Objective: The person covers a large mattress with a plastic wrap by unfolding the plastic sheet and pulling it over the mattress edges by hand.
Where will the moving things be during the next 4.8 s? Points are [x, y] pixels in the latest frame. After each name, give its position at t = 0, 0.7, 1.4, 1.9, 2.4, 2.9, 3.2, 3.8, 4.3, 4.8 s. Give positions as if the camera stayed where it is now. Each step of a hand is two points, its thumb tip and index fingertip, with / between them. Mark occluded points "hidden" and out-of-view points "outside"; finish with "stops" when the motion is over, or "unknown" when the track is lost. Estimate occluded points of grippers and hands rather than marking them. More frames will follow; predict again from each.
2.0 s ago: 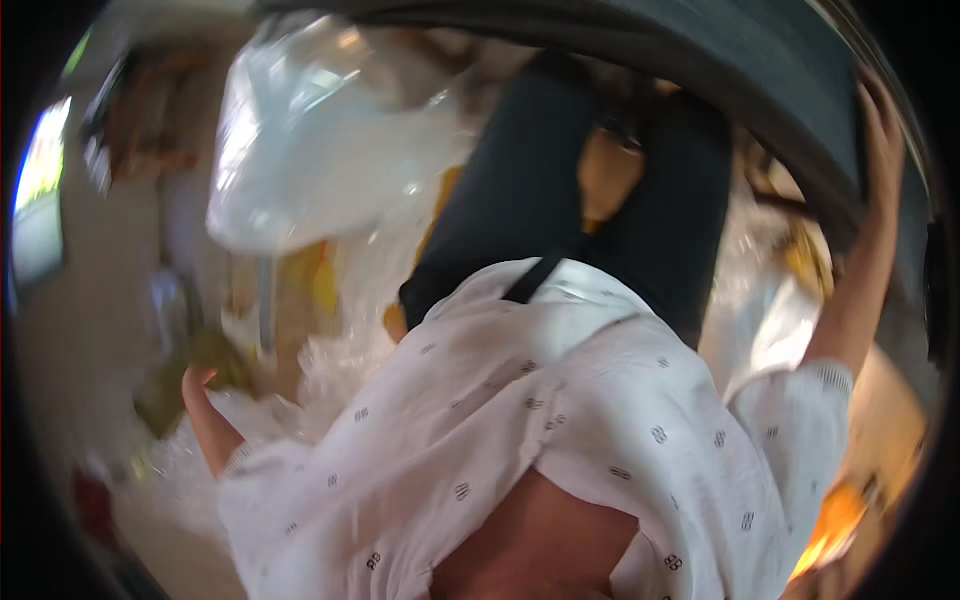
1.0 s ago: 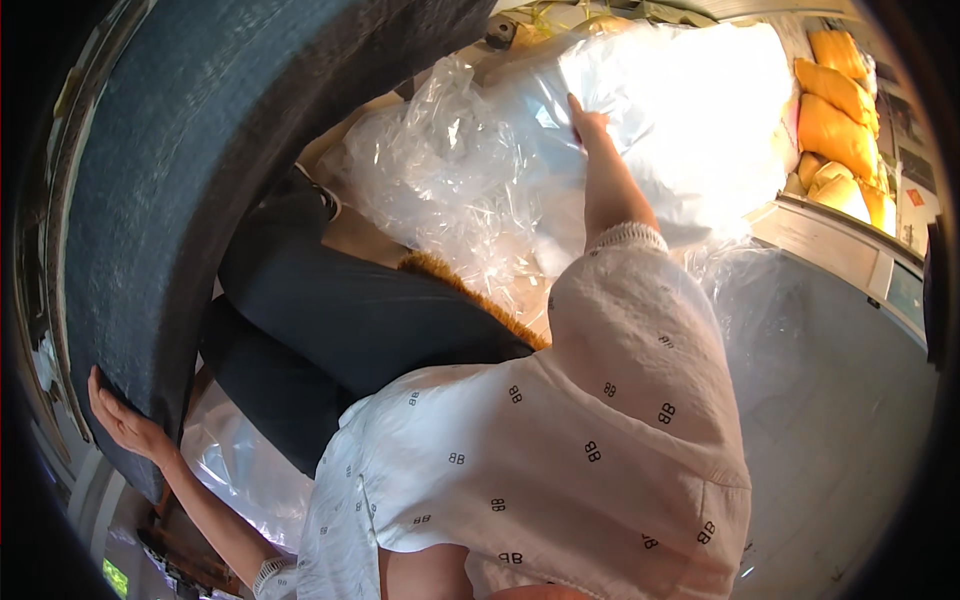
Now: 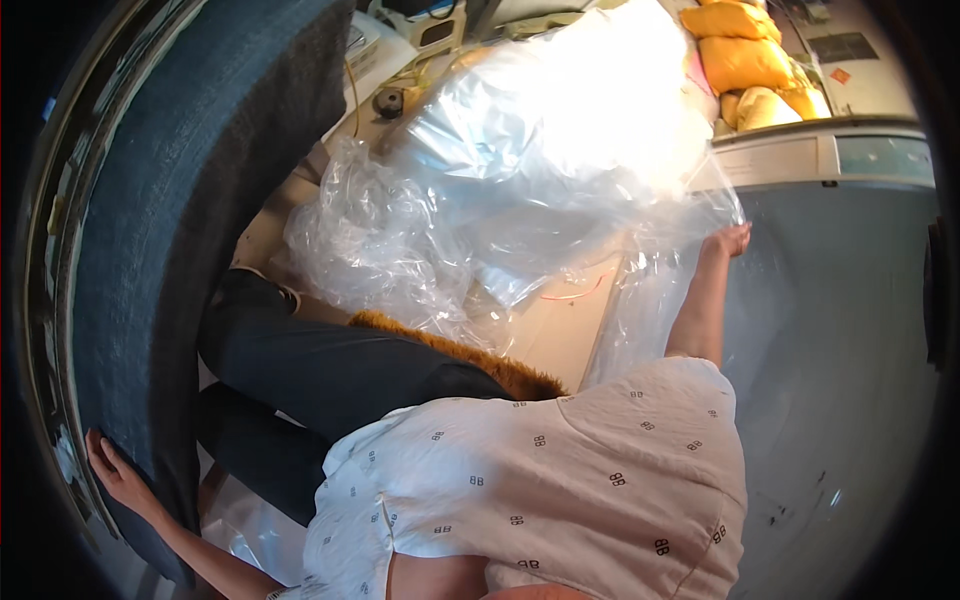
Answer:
clear plastic sheet: [585, 195] [560, 190] [214, 330] [180, 415] [178, 404] [179, 420] [179, 426] [169, 480] [173, 512] [173, 512]
clear plastic sheet: [255, 532] [255, 532] [255, 532] [255, 532] [255, 532] [255, 532] [255, 532] [255, 532] [282, 577] outside
left hand: [100, 444]/[88, 431] [440, 251]/[433, 198] unknown
right hand: [738, 222]/[730, 213] [383, 126]/[383, 138] [256, 51]/[263, 39] outside [302, 10]/outside [260, 1]/outside [286, 2]/outside [177, 48]/[198, 31] [160, 102]/[183, 79] [187, 588]/[187, 580]

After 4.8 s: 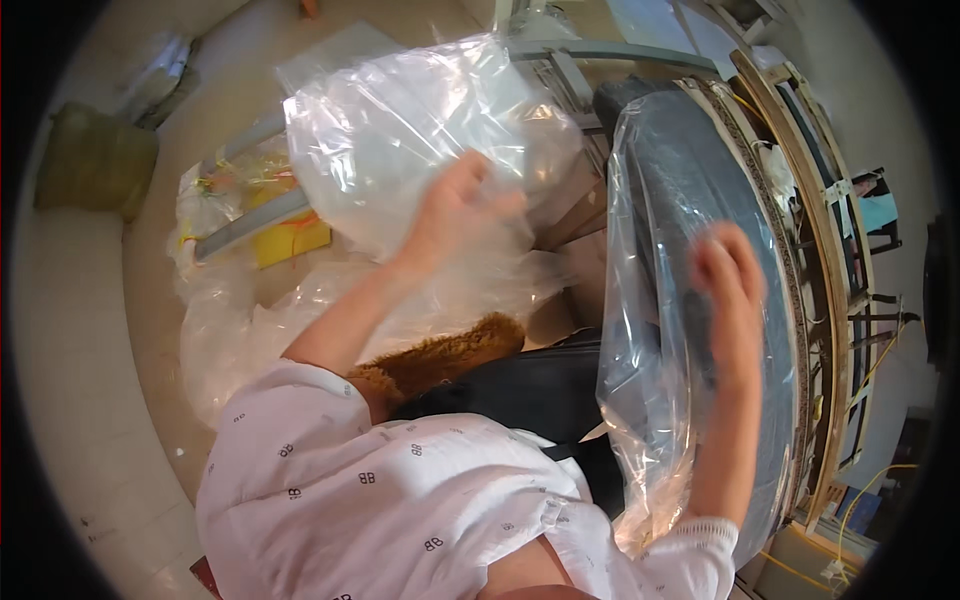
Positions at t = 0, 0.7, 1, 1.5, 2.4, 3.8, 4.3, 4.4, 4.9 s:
clear plastic sheet: [682, 315] [682, 315] [682, 315] [682, 315] [682, 315] [735, 324] [731, 324] [736, 321] [723, 382]
clear plastic sheet: [420, 150] [406, 221] [554, 366] [657, 532] [732, 485] [690, 348] [681, 346] [685, 342] [715, 397]
left hand: [505, 194]/[496, 195] [523, 208]/[545, 189] outside [796, 487]/[790, 484] [723, 142]/[726, 130] [690, 112]/[681, 104] [709, 105]/[700, 100] [715, 96]/[706, 92] [678, 75]/[676, 67]
right hand: [714, 246]/[702, 239] [688, 430]/[632, 402] [723, 451]/[695, 390] outside [767, 555]/[774, 550] [726, 553]/[728, 552] [693, 579]/[695, 576] [691, 580]/[687, 577] [707, 586]/[705, 581]

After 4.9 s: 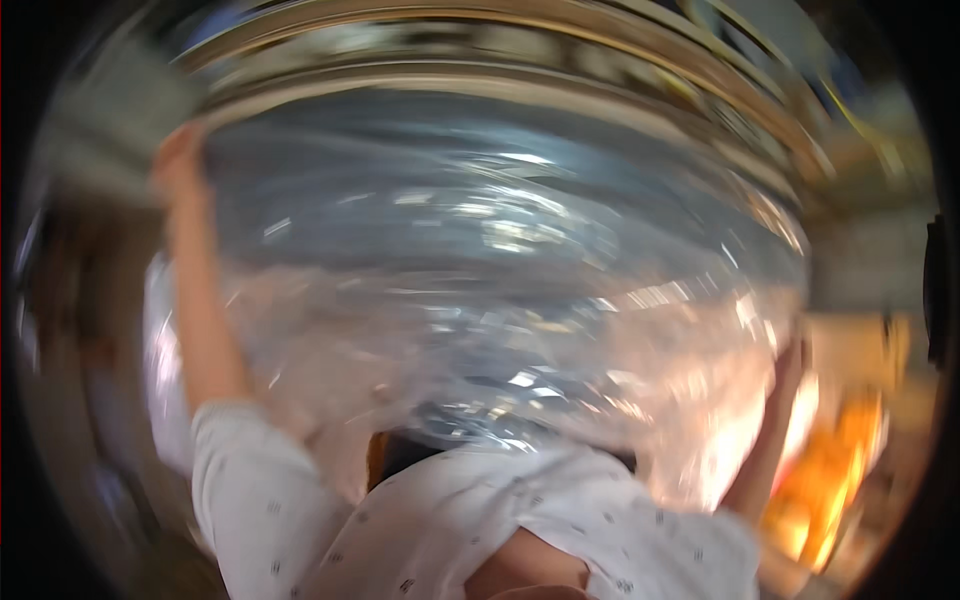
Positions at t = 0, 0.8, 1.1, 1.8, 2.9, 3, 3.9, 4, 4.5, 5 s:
clear plastic sheet: [502, 255] [559, 275] [536, 287] [612, 280] [573, 291] [591, 283] [586, 293] [586, 295] [581, 316] [530, 260]
clear plastic sheet: [495, 300] [552, 302] [529, 318] [601, 312] [543, 322] [559, 311] [568, 320] [569, 324] [566, 344] [509, 287]
left hand: [198, 135]/[194, 130] [56, 236]/[58, 230] [59, 285]/[62, 276] [159, 182]/[154, 185] [160, 164]/[157, 167] [157, 169]/[154, 173] [100, 239]/[104, 228] [92, 273]/[95, 260] [127, 341]/[127, 323] [205, 126]/[200, 130]
right hand: [798, 330]/[791, 325] [749, 235]/[750, 230] [743, 257]/[748, 251] [897, 277]/[913, 254] [738, 325]/[738, 315] [769, 328]/[766, 320] [764, 223]/[767, 221] [762, 221]/[764, 221] [762, 221]/[761, 217] [789, 196]/[793, 194]

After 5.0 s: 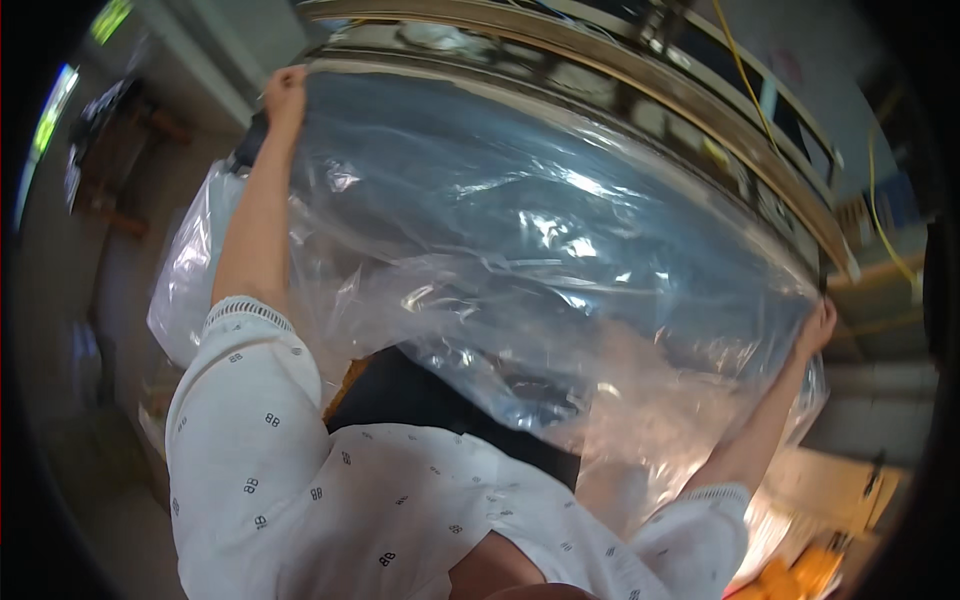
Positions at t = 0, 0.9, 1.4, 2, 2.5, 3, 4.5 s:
clear plastic sheet: [525, 270] [544, 254] [577, 271] [651, 383] [653, 446] [579, 440] [486, 318]
clear plastic sheet: [502, 292] [531, 282] [552, 293] [607, 385] [620, 423] [540, 416] [453, 339]
left hand: [295, 71]/[290, 73] [284, 62]/[290, 62] [281, 53]/[281, 55] [756, 266]/[781, 226] [325, 101]/[334, 82] [194, 72]/[195, 70] [289, 90]/[283, 92]
right hand: [811, 296]/[816, 296] [824, 282]/[821, 287] [808, 297]/[813, 299] [786, 395]/[781, 395] [745, 391]/[750, 389] [640, 470]/[638, 468] [815, 262]/[822, 250]

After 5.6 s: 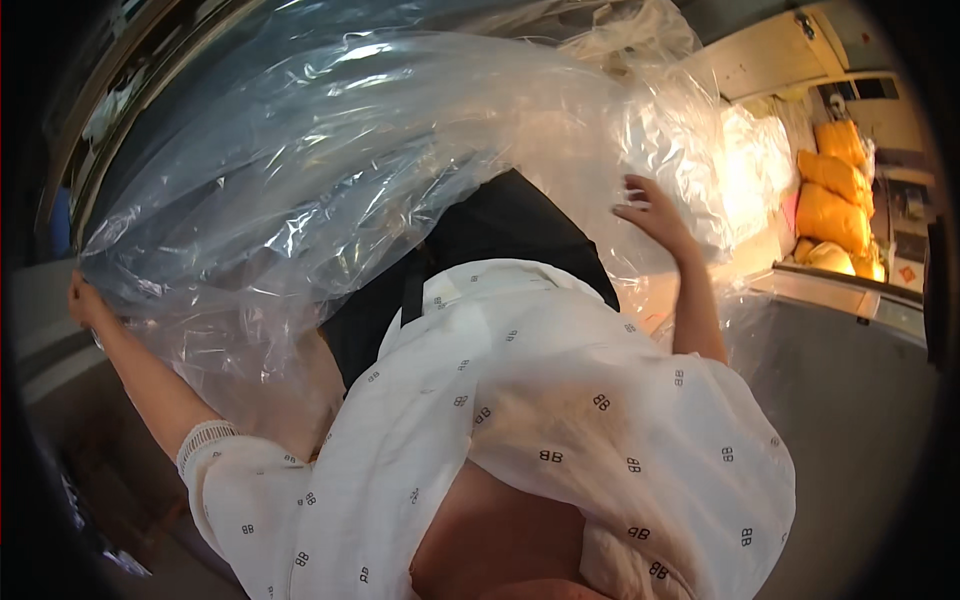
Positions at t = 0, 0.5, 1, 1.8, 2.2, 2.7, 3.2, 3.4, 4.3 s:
clear plastic sheet: [405, 172] [526, 108] [431, 141] [484, 107] [422, 100] [414, 125] [363, 128] [368, 107] [374, 85]
clear plastic sheet: [345, 225] [469, 139] [384, 181] [443, 134] [395, 142] [392, 162] [360, 167] [360, 144] [364, 116]
left hand: [76, 271]/[77, 278] [85, 248]/[86, 250] [83, 286]/[83, 290] [84, 301]/[83, 307] [84, 302]/[84, 302] [105, 465]/[103, 462] [69, 304]/[70, 308] [73, 256]/[73, 263] [62, 279]/[67, 270]

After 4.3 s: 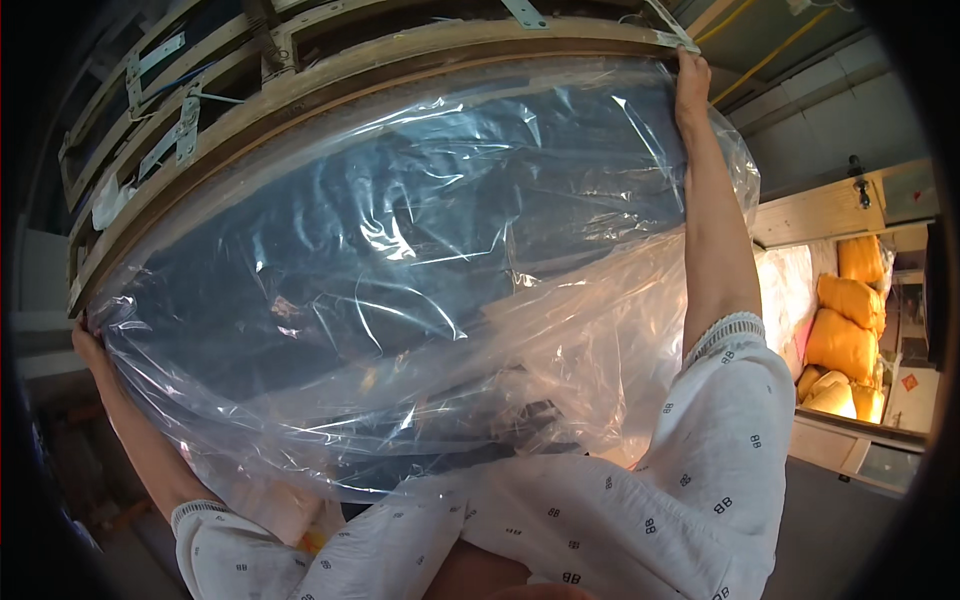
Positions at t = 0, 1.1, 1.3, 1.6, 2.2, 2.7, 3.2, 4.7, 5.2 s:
clear plastic sheet: [420, 285] [434, 498] [495, 447] [529, 430] [552, 422] [543, 310] [386, 360] [413, 371] [394, 364]
clear plastic sheet: [405, 322] [403, 523] [441, 472] [465, 458] [491, 443] [487, 366] [385, 405] [384, 415] [367, 408]
left hand: [77, 319]/[82, 311] [393, 439]/[355, 377] [327, 385]/[329, 376] [102, 511]/[92, 493] [89, 347]/[88, 330] [107, 364]/[112, 362] [114, 343]/[118, 344] [123, 377]/[124, 368] [93, 429]/[93, 418]
right hand: [678, 49]/[677, 56] [528, 345]/[536, 344] [628, 292]/[624, 280] [640, 311]/[637, 301] [733, 437]/[735, 430] [792, 163]/[787, 142] [714, 116]/[715, 112] [606, 431]/[589, 410] [491, 229]/[505, 162]

